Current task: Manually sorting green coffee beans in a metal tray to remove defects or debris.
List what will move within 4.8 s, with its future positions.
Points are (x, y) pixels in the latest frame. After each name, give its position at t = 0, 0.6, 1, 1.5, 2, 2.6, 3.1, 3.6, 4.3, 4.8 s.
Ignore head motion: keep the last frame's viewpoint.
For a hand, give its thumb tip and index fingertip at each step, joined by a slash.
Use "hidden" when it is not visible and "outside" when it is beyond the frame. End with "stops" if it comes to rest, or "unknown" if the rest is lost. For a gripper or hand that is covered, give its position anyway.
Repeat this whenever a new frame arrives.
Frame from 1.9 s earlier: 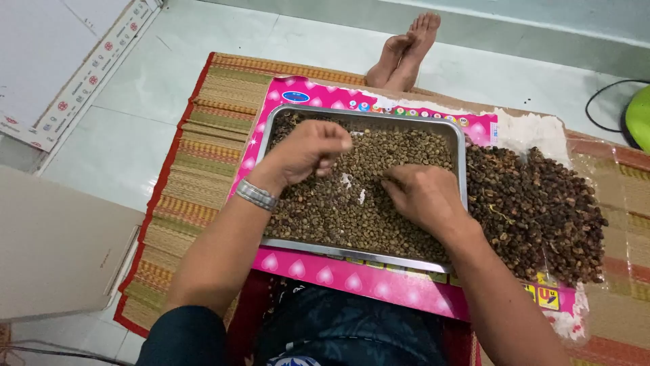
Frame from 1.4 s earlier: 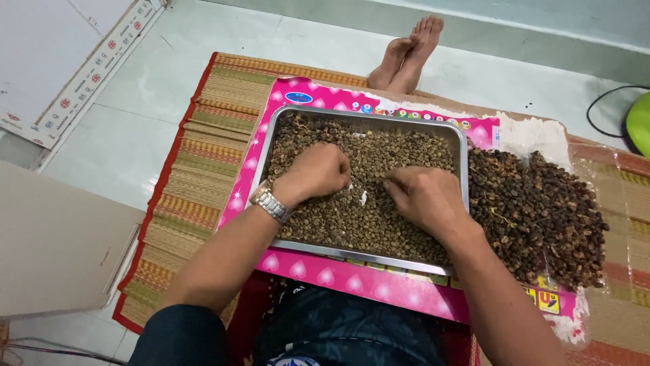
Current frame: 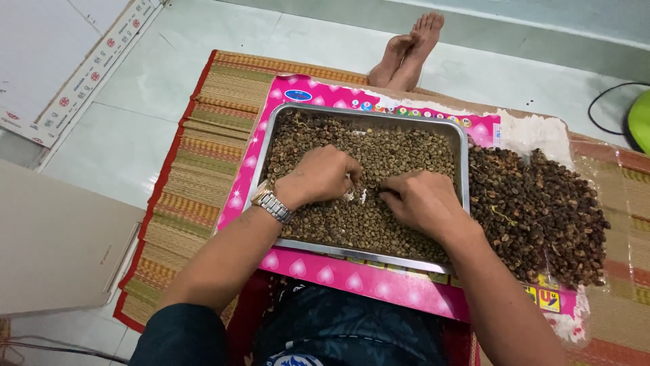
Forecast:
left hand: (347, 184)/(353, 185) (348, 193)/(350, 194) (347, 188)/(349, 189) (347, 187)/(347, 188) (338, 136)/(354, 146) (348, 190)/(348, 191) (342, 188)/(343, 189) (351, 166)/(351, 176) (339, 191)/(335, 189) (336, 186)/(333, 185)

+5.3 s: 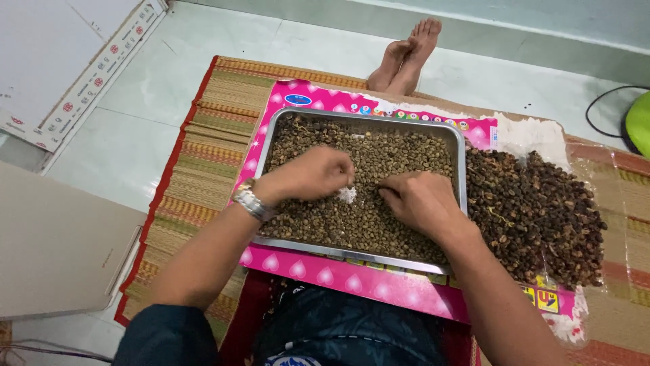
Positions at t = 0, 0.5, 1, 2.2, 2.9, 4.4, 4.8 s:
left hand: (346, 172)/(349, 181) (348, 161)/(351, 169) (352, 202)/(353, 200) (618, 202)/(556, 204) (350, 168)/(358, 164) (352, 170)/(356, 169) (351, 165)/(353, 166)
right hand: (386, 193)/(384, 187) (389, 191)/(384, 187) (387, 190)/(383, 185) (399, 197)/(406, 191) (421, 170)/(418, 163) (416, 169)/(415, 166) (441, 156)/(436, 156)

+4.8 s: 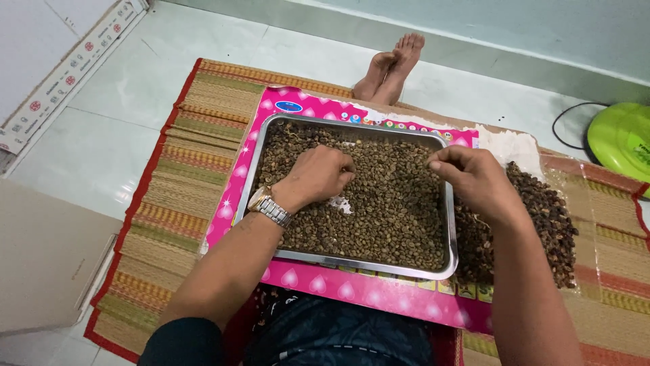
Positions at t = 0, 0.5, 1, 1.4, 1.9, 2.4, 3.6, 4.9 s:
left hand: (347, 175)/(348, 176) (349, 176)/(352, 174) (356, 226)/(351, 217) (334, 178)/(332, 178) (331, 178)/(329, 179) (328, 204)/(331, 207) (331, 205)/(331, 210) (342, 209)/(334, 213)
right hand: (435, 169)/(430, 168) (461, 177)/(456, 174) (447, 210)/(439, 198) (364, 223)/(368, 219) (359, 208)/(365, 216) (388, 196)/(385, 191) (376, 210)/(371, 206) (367, 228)/(369, 227)

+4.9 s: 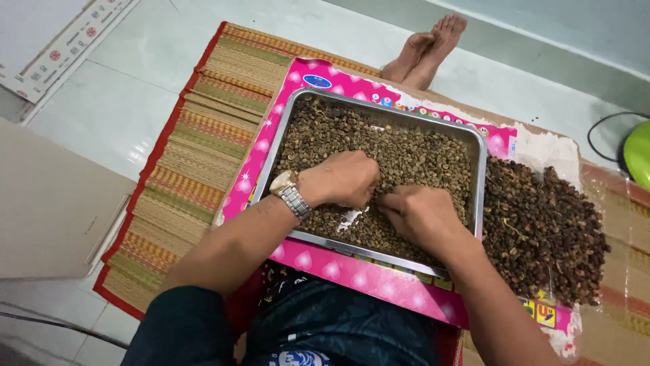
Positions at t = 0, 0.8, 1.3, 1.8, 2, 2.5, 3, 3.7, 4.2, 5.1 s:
left hand: (364, 192)/(355, 195) (361, 173)/(367, 176) (368, 176)/(369, 180) (368, 164)/(372, 171) (363, 174)/(360, 179) (363, 164)/(363, 172) (363, 147)/(349, 146) (378, 187)/(381, 189) (376, 188)/(376, 193) (348, 146)/(349, 154)
right hand: (387, 214)/(390, 214) (404, 189)/(409, 187) (418, 184)/(413, 180) (403, 205)/(405, 205) (403, 200)/(398, 196) (386, 191)/(387, 188) (387, 197)/(391, 196) (407, 185)/(406, 183) stops

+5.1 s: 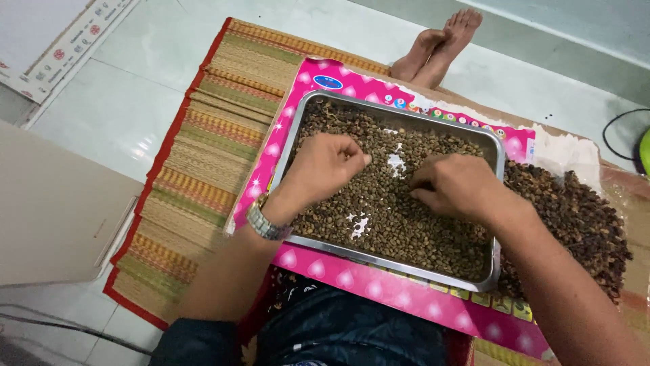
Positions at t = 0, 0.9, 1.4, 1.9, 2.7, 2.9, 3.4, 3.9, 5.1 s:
left hand: (362, 157)/(363, 164) (344, 154)/(347, 155) (348, 155)/(349, 155) (346, 155)/(349, 156) (344, 153)/(347, 153) (345, 154)/(347, 154) (346, 153)/(348, 154) (346, 153)/(350, 153) (496, 153)/(477, 164)
right hand: (419, 193)/(419, 189) (378, 168)/(377, 166) (403, 200)/(403, 186) (403, 197)/(405, 186) (447, 131)/(432, 125) (390, 159)/(388, 153) (390, 176)/(385, 172) (375, 173)/(376, 171) (435, 157)/(417, 153)

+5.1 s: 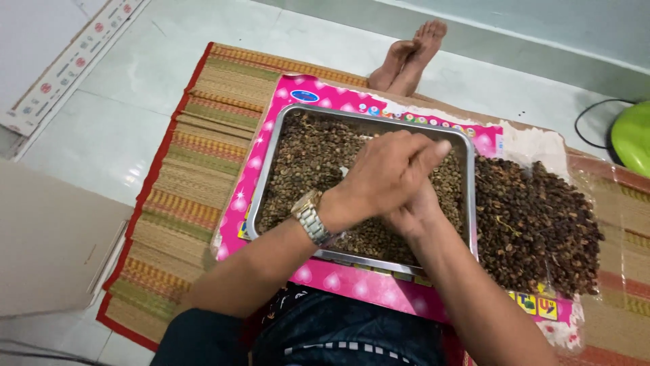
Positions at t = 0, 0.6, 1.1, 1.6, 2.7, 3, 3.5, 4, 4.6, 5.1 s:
left hand: (443, 147)/(435, 159) (362, 128)/(387, 136) (350, 161)/(357, 163) (348, 176)/(337, 178) (323, 113)/(327, 118) (341, 121)/(338, 133) (348, 129)/(338, 138) (345, 168)/(350, 173) (347, 161)/(346, 168) (335, 118)/(339, 130)
right hand: (402, 156)/(385, 154) (540, 123)/(513, 138) (477, 158)/(476, 133) (386, 182)/(385, 179) (359, 174)/(360, 168) (352, 168)/(351, 167) (372, 167)/(370, 162) (423, 125)/(411, 124) (371, 185)/(363, 177) (366, 177)/(362, 179)

